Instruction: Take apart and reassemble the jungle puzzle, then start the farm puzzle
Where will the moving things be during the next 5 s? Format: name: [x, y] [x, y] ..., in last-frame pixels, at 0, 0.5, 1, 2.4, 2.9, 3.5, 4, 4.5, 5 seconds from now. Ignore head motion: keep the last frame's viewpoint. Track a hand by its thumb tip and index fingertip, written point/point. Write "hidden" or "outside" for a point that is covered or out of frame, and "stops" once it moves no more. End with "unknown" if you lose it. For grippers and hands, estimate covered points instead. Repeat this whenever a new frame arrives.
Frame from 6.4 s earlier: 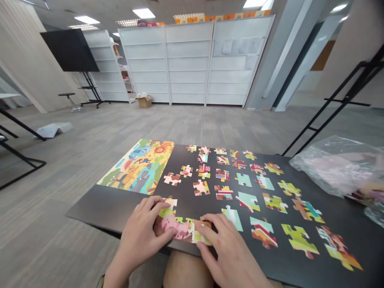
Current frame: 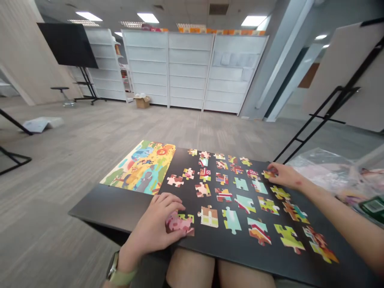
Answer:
joined puzzle pieces with pink pig: [179, 222] [174, 223] [175, 224] [172, 222] [171, 222] [172, 221] [173, 221] [174, 221] [176, 220]
lime green and brown puzzle piece: [268, 174] [199, 229] [194, 229] [180, 209] [185, 213] [180, 208] [180, 209] [182, 202] [182, 203]
left hand: [183, 227]/[185, 213] [179, 230]/[182, 218] [176, 229]/[188, 229] [174, 226]/[183, 203] [173, 225]/[182, 202] [175, 226]/[184, 202] [175, 227]/[183, 201] [176, 228]/[181, 195] [179, 231]/[181, 193]
right hand: [271, 176]/[269, 170] [204, 241]/[192, 230] [195, 233]/[187, 225] [189, 211]/[180, 208] [194, 204]/[184, 207] [187, 209]/[175, 209] [190, 209]/[177, 212] [185, 209]/[184, 194] [183, 202]/[188, 202]

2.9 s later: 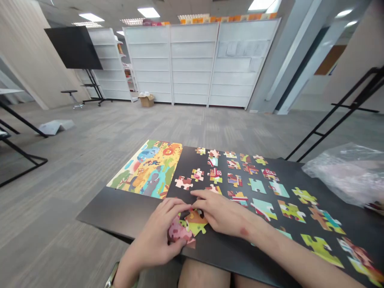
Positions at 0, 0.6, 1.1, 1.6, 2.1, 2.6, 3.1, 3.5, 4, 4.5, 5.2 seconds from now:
brown and green puzzle piece with white fence: [221, 222] [221, 222] [221, 222] [221, 222] [221, 222] [221, 222] [221, 222] [221, 222] [221, 222] [221, 222] [214, 234]
lime green and brown puzzle piece: [196, 222] [189, 216] [190, 217] [192, 208] [192, 209] [193, 213] stops
left hand: [183, 236]/[192, 209] [185, 236]/[194, 209] [184, 237]/[193, 209] [186, 238]/[190, 201] [189, 241]/[190, 199] [190, 240]/[190, 199] [192, 239]/[190, 200] [185, 231]/[181, 191] [172, 217]/[159, 234] [182, 224]/[182, 220] [188, 243]/[196, 217]
right hand: [205, 211]/[194, 214] [197, 216]/[184, 217] [201, 216]/[187, 220] [195, 216]/[192, 199] [193, 208]/[198, 208] [191, 204]/[196, 206] [193, 209]/[198, 212] [217, 188]/[215, 189] [338, 259]/[331, 254] [278, 246]/[274, 242] [224, 246]/[210, 231]

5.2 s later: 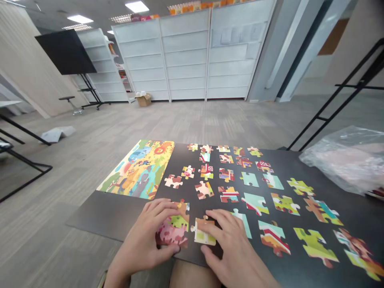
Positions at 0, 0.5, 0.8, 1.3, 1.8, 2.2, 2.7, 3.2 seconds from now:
joined puzzle pieces with pink pig: [173, 227] [173, 228] [175, 226] [175, 226] [175, 226] [171, 236] stops
lime green and brown puzzle piece: [182, 214] [182, 214] [183, 212] [183, 212] [183, 213] [181, 224] stops
left hand: [175, 242]/[182, 216] [175, 241]/[181, 216] [177, 241]/[181, 218] [178, 242]/[181, 220] [177, 242]/[180, 219] [177, 250]/[183, 229] stops
right hand: [211, 244]/[196, 229] [211, 246]/[200, 239] [204, 247]/[195, 244] [205, 246]/[195, 240] [206, 245]/[197, 237] [207, 234]/[197, 225] [204, 240]/[196, 238] [202, 239]/[196, 237]

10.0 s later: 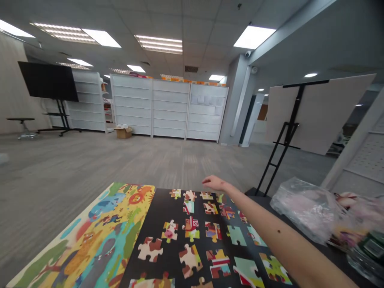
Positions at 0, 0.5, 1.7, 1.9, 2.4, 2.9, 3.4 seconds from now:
brown and green puzzle piece with white fence: [203, 285] [203, 285] [203, 285] outside outside outside outside
joined puzzle pieces with pink pig: [152, 284] outside outside outside outside outside outside
second puzzle piece with white fence: [206, 196] [203, 200] outside outside stops
right hand: [201, 186]/[201, 184] [206, 199]/[208, 200] outside [207, 273]/[200, 280] outside outside outside

